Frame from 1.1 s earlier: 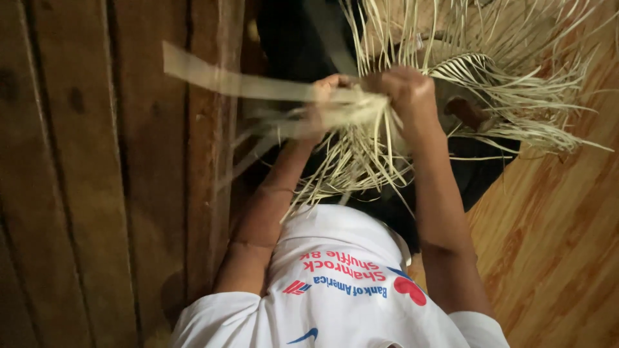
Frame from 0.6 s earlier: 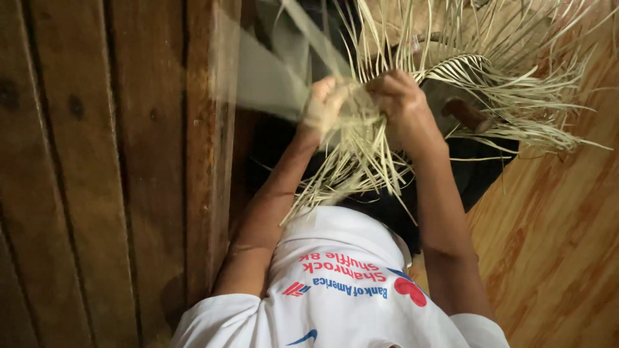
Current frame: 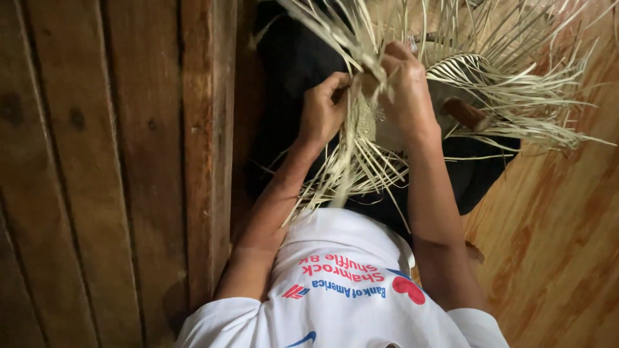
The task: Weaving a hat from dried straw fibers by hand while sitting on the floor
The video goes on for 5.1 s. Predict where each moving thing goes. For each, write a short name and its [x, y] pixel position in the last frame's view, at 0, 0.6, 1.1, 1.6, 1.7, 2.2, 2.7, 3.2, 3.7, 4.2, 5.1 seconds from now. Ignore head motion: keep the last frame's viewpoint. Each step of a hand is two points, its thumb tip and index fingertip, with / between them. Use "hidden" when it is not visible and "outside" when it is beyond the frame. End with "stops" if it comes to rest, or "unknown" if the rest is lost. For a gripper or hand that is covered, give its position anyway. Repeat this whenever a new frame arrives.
partly woven straw hat with loose fibers: [408, 95] [405, 92] [407, 93] [417, 100] [426, 107] [428, 119] [432, 111] [413, 117] [409, 110] [416, 115] [418, 109]
left hand: [358, 92]/[359, 85] [357, 87]/[355, 91] [360, 89]/[357, 87] [364, 91]/[359, 90] [361, 96]/[359, 92] [357, 88]/[353, 87] [332, 100]/[342, 81] [340, 98]/[341, 90] [340, 92]/[345, 84] [363, 96]/[366, 96] [367, 94]/[366, 85]
right hand: [364, 76]/[363, 67] [377, 86]/[369, 86] [365, 82]/[375, 80] [377, 109]/[374, 103] [386, 110]/[386, 103] [387, 81]/[393, 72] [413, 106]/[403, 113] [388, 88]/[387, 66] [393, 106]/[387, 100] [380, 69]/[385, 62] [416, 62]/[431, 53]

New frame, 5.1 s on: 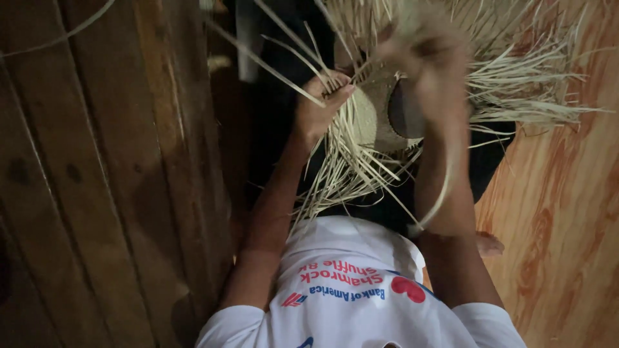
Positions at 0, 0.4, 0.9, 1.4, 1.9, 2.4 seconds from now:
partly woven straw hat with loose fibers: [397, 100] [398, 100] [416, 99] [416, 103] [412, 100] [400, 109]
left hand: [350, 92]/[347, 83] [351, 91]/[351, 82] [347, 94]/[347, 93] [345, 97]/[345, 91] [358, 87]/[347, 96] [327, 120]/[335, 93]
right hand: [374, 57]/[386, 46] [366, 87]/[359, 70] [370, 87]/[377, 86] [367, 86]/[382, 90] [381, 110]/[375, 100] [369, 86]/[365, 80]

